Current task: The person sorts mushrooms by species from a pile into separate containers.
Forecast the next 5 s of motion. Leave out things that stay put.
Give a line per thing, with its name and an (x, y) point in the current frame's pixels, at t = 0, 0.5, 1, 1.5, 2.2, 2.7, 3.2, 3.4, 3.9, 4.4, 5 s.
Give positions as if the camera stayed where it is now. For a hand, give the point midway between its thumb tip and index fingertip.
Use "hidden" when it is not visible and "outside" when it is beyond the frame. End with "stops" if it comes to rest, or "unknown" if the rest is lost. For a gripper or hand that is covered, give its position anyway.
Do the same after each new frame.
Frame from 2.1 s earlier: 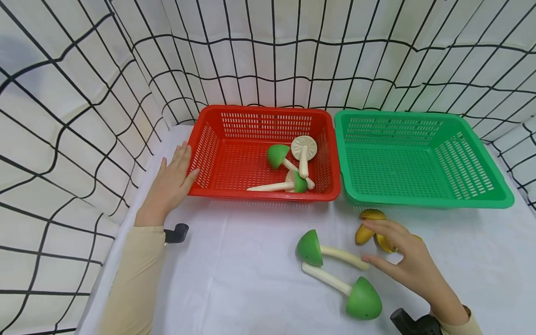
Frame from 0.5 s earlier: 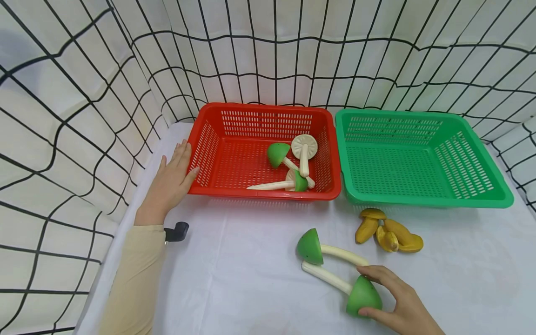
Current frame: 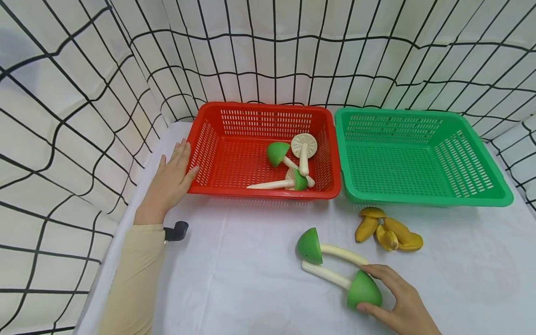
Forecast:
large green-capped mushroom with white stem: (353, 288) (353, 286) (355, 283) (355, 280) (350, 268) (349, 259) (348, 253) (348, 248) (345, 240) (339, 232) (333, 221)
right hand: (346, 286) (342, 287) (346, 283) (345, 281) (340, 267) (342, 260) (341, 253) (341, 250) (338, 241) (331, 232) (327, 223)

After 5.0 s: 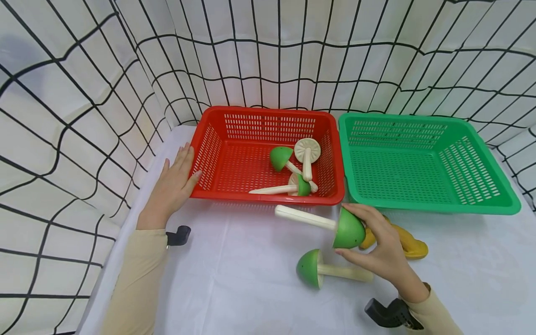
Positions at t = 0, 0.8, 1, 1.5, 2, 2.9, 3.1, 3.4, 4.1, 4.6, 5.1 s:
large green-capped mushroom with white stem: (338, 227) (328, 209) (327, 205) (320, 198) (314, 192) (305, 183) (301, 182) (296, 179) (287, 173) (280, 170) (280, 172)
right hand: (330, 229) (321, 210) (319, 207) (313, 199) (307, 192) (297, 185) (294, 183) (290, 180) (280, 173) (273, 169) (272, 170)

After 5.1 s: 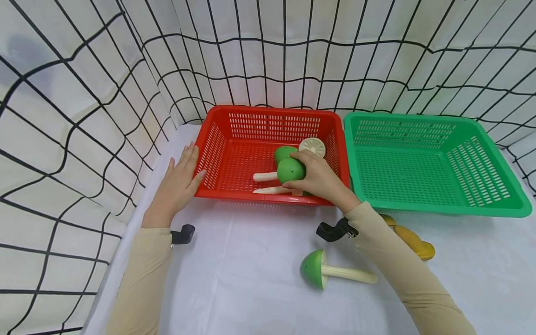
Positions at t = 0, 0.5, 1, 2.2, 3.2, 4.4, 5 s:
right hand: (276, 169) (280, 169) (289, 176) (315, 213) (339, 245) (335, 269) (335, 272)

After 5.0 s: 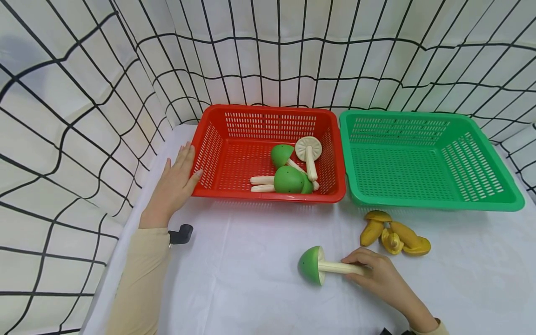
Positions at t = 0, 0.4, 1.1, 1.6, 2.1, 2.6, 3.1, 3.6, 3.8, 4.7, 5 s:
green-capped mushroom with long cream stem: (325, 266) (323, 265) (320, 265) (320, 257) (318, 247) (314, 238) (310, 228) (304, 214) (303, 208) (296, 183) (290, 174)
right hand: (332, 269) (330, 268) (329, 266) (330, 260) (329, 250) (326, 241) (323, 231) (316, 219) (315, 213) (306, 188) (300, 180)

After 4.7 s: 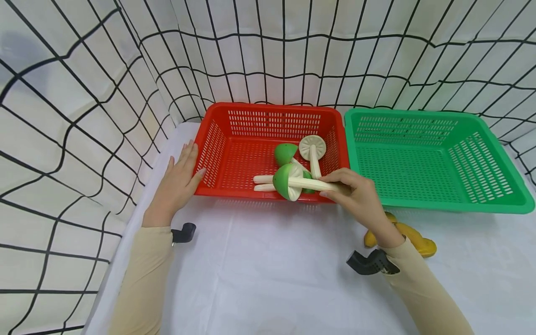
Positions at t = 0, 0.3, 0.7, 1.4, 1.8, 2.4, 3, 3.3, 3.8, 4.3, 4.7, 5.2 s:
green-capped mushroom with long cream stem: (300, 182) (294, 174) (286, 164) (278, 162) stops
right hand: (310, 188) (304, 180) (296, 169) (285, 164) (291, 161) (348, 160) (484, 170) (493, 172) (485, 170) stops

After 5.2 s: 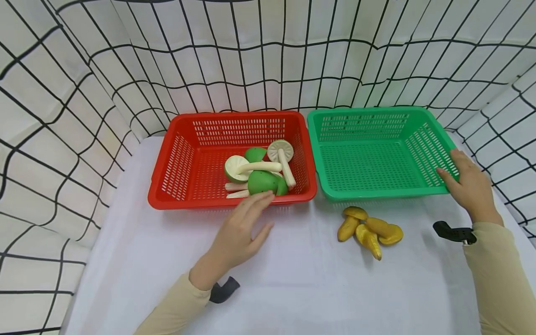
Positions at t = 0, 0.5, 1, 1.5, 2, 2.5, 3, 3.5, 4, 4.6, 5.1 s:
yellow-brown mushroom with thick stem: (351, 223) (351, 223) (351, 223) (353, 221) (350, 220) (343, 215) (343, 216) (349, 215) (347, 206) (346, 191) (345, 178)
left hand: (264, 209) (325, 232) (337, 229) (337, 229) (333, 225) (325, 223) (325, 223) (330, 224) (327, 215) (324, 200) (323, 186)

